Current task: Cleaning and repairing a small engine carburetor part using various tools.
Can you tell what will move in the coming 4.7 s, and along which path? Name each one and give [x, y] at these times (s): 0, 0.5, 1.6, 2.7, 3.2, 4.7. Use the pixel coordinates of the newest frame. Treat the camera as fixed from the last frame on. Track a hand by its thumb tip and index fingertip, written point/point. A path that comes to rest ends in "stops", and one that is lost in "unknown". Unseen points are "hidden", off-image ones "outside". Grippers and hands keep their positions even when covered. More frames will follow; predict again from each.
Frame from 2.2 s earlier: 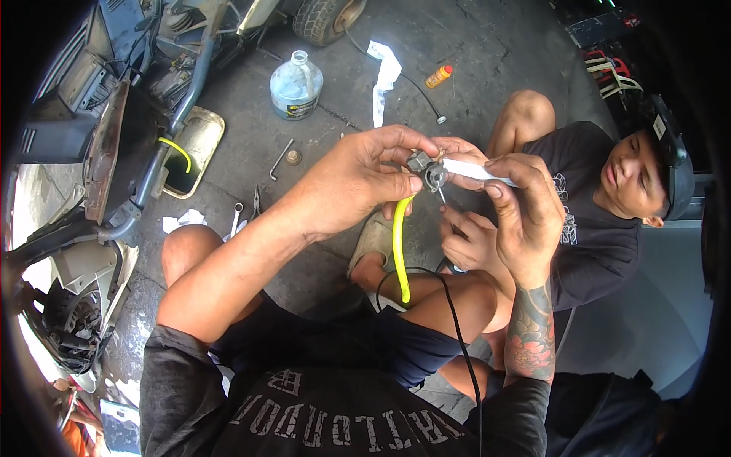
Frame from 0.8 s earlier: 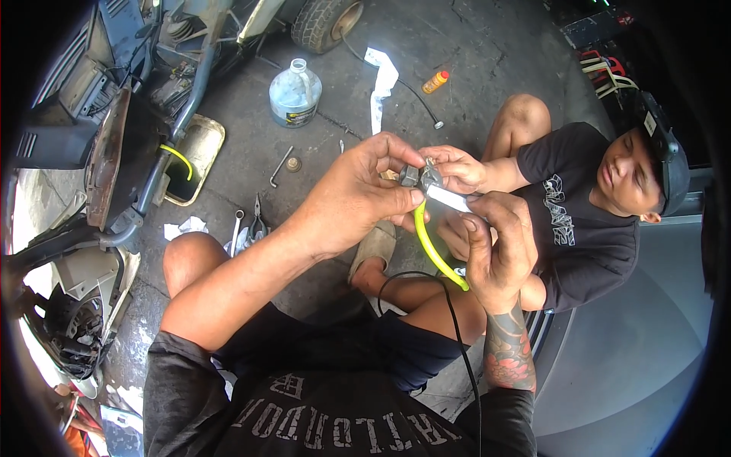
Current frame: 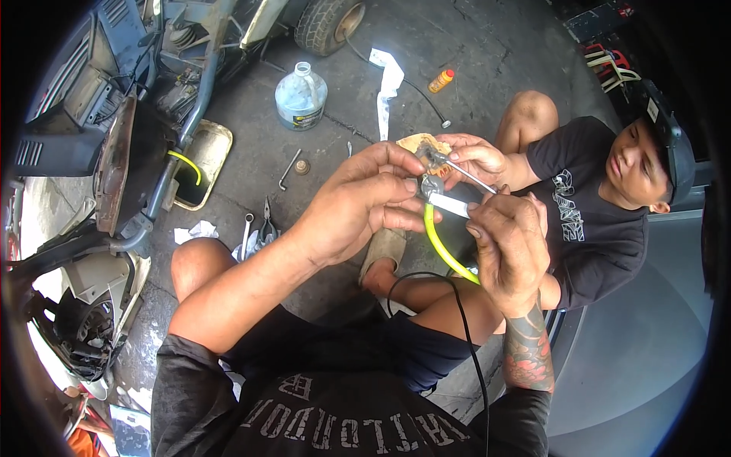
metal fuel valve with yellow hose: [431, 187] [425, 197] [420, 194] [421, 196] [429, 207] [430, 220]
flat white applicator strip: [451, 205] [445, 212] [449, 200] [447, 208] [476, 197] [485, 198]
left hand: [408, 184]/[421, 169] [414, 188]/[420, 178] [407, 184]/[409, 176] [406, 182]/[411, 179] [419, 192]/[419, 189] [416, 226]/[428, 168]
right hand: [477, 221]/[483, 212] [470, 229]/[472, 214] [471, 218]/[478, 206] [474, 232]/[468, 212] [489, 201]/[492, 191] [503, 208]/[510, 194]

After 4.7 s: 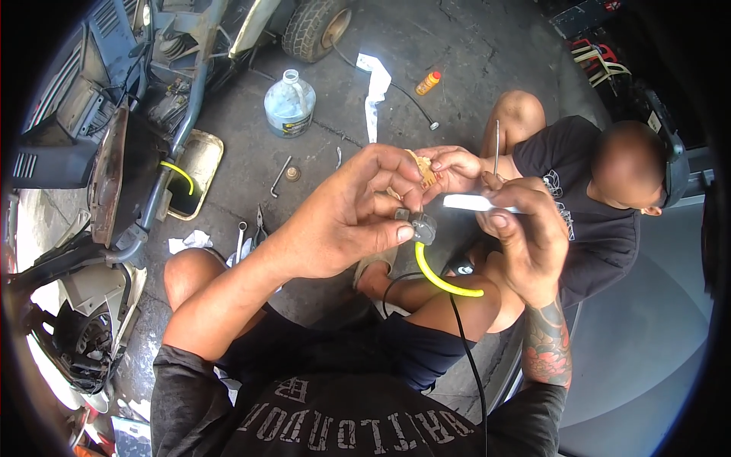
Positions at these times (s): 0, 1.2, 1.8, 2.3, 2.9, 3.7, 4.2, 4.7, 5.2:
metal fuel valve with yellow hose: [420, 227] [363, 206] [361, 195] [378, 182] [430, 208] stops
flat white applicator strip: [474, 203] [429, 182] [423, 176] [474, 161] [472, 209] stops
left hand: [407, 234]/[417, 177] [361, 198]/[368, 173] [349, 163]/[367, 175] [366, 156]/[384, 159] [414, 179]/[438, 177] [420, 184]/[439, 185] [420, 185]/[439, 186] [423, 196]/[442, 187] [423, 198]/[438, 185]
right hand: [492, 212]/[498, 199] [440, 175]/[433, 177] [435, 170]/[427, 175] [493, 159]/[478, 165] [492, 211]/[482, 201] [474, 230]/[488, 215] [484, 231]/[494, 217] [485, 229]/[495, 213] [493, 228]/[499, 217]

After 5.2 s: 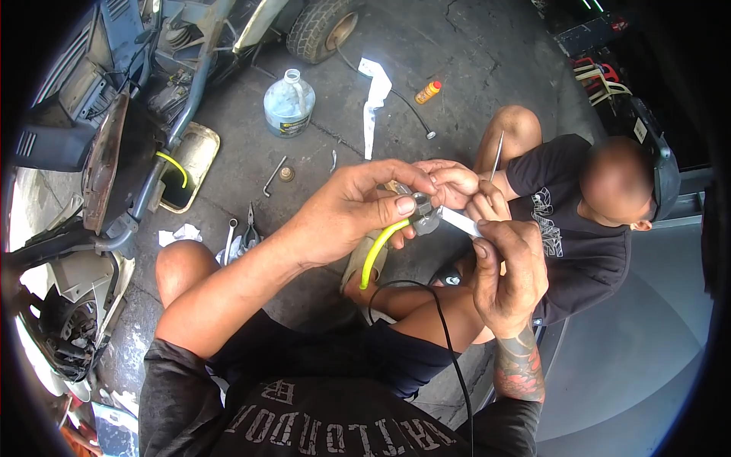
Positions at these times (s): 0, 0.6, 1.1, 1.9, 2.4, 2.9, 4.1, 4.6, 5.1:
metal fuel valve with yellow hose: [423, 218] [421, 216] [419, 212] [419, 215] [418, 212] [418, 213] [417, 215] [407, 212] [397, 206]
flat white applicator strip: [460, 222] [452, 219] [447, 230] [450, 215] [456, 203] [453, 204] [461, 217] [439, 219] [435, 220]
left hand: [414, 204]/[429, 193] [413, 210]/[425, 193] [413, 210]/[420, 192] [407, 208]/[417, 192] [405, 208]/[418, 193] [401, 209]/[416, 195] [389, 197]/[415, 183] [378, 193]/[406, 180] [373, 190]/[399, 175]
right hand: [483, 238]/[489, 227] [474, 243]/[480, 225] [469, 256]/[473, 239] [467, 251]/[474, 223] [478, 224]/[482, 205] [477, 224]/[484, 206] [472, 235]/[480, 219] [445, 235]/[450, 222] [442, 235]/[451, 222]

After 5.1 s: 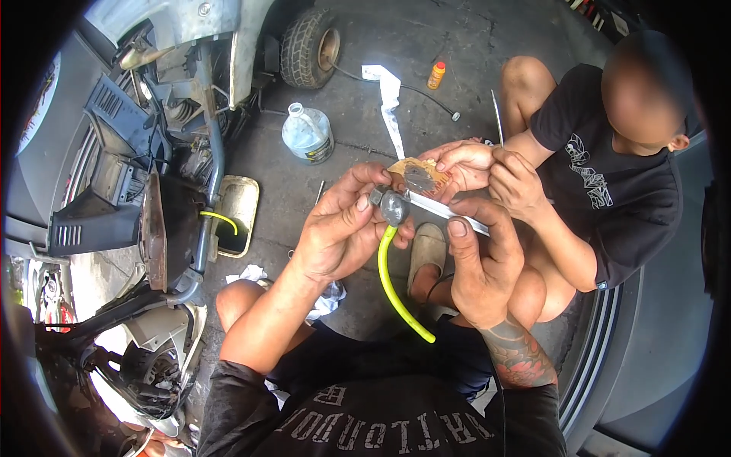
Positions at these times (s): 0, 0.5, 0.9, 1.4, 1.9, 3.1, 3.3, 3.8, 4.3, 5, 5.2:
metal fuel valve with yellow hose: [392, 208] [388, 204] [329, 165] [369, 182] [384, 178] [408, 202] [410, 204] stops
flat white applicator strip: [440, 209] [450, 205] [472, 191] [459, 189] [435, 187] [464, 186] [461, 186] [458, 185] [452, 194] [459, 194] [456, 188]
left hand: [360, 201]/[386, 177] [357, 198]/[384, 171] [293, 168]/[319, 139] [346, 176]/[364, 164] [362, 170]/[380, 160] [389, 184]/[406, 177] [394, 188]/[406, 182] [397, 196]/[409, 182] stops
right hand: [452, 222]/[457, 206] [460, 218]/[471, 203] [488, 190]/[490, 185] [472, 176]/[471, 180] [449, 179]/[446, 185] [491, 193]/[490, 176] [488, 196]/[487, 179] [479, 191]/[480, 177] [473, 201]/[477, 183] [482, 196]/[486, 180] [479, 192]/[482, 174]

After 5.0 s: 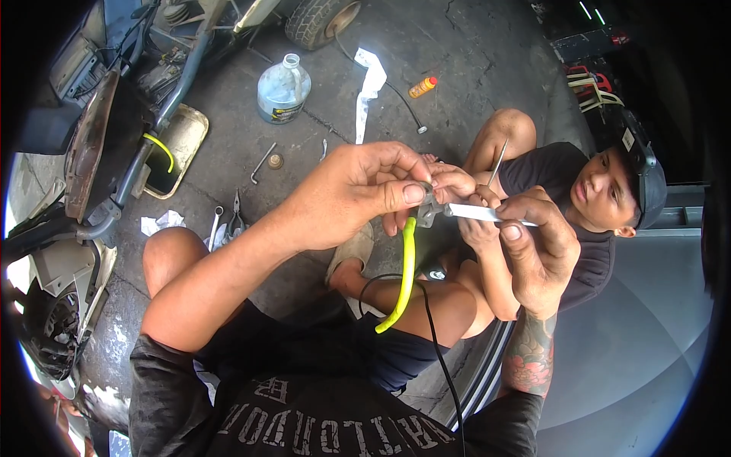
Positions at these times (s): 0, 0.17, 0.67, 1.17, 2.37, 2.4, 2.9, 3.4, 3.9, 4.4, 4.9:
metal fuel valve with yellow hose: [425, 210] [425, 211] [426, 211] [422, 212] [420, 205] [420, 205] [417, 201] [418, 199] [416, 198] stops
flat white applicator strip: [477, 214] [472, 207] [468, 211] [456, 224] [449, 234] [448, 234] [440, 235] [441, 224] stops
left hand: [423, 192]/[427, 184] [423, 193]/[427, 185] [423, 198]/[428, 189] [425, 189]/[429, 187] [412, 170]/[428, 184] [412, 170]/[429, 184] [411, 165]/[427, 182] [412, 165]/[421, 180] [417, 168]/[418, 187] [409, 165]/[415, 187] [413, 159]/[415, 184]
right hand: [499, 224]/[505, 212] [494, 218]/[500, 205] [490, 221]/[492, 208] [480, 243]/[492, 230] [473, 257]/[476, 243] [473, 257]/[475, 243] [467, 258]/[469, 243] [474, 243]/[476, 232] [476, 229]/[478, 215] [470, 243]/[472, 229] [469, 239]/[470, 226]

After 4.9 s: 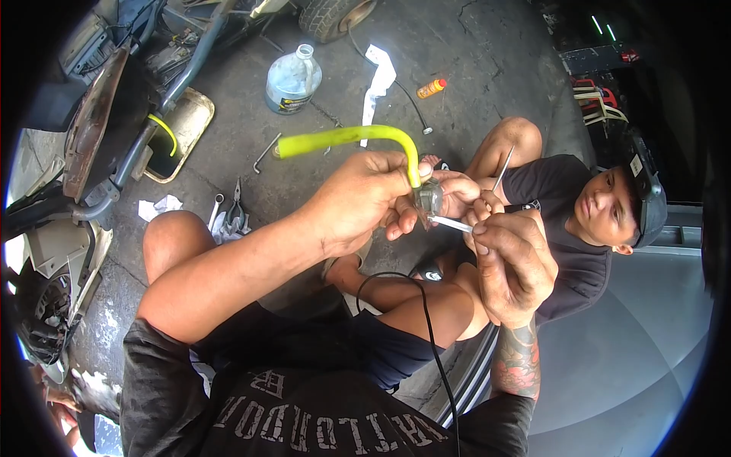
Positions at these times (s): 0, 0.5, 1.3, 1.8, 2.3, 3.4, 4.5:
metal fuel valve with yellow hose: [426, 198] [427, 196] [426, 196] [424, 197] [422, 198] [407, 207] [384, 172]
flat white applicator strip: [453, 224] [454, 224] [455, 222] [452, 221] [454, 223] [518, 208] [436, 195]
left hand: [431, 162]/[429, 187] [433, 162]/[431, 186] [432, 165]/[432, 189] [429, 169]/[430, 189] [429, 170]/[429, 193] [425, 179]/[426, 199] [372, 140]/[377, 140]
right hand: [478, 245]/[481, 232] [485, 238]/[487, 234] [480, 243]/[483, 231] [479, 241]/[482, 234] [480, 235]/[487, 230] [533, 223]/[540, 216] [440, 209]/[479, 188]

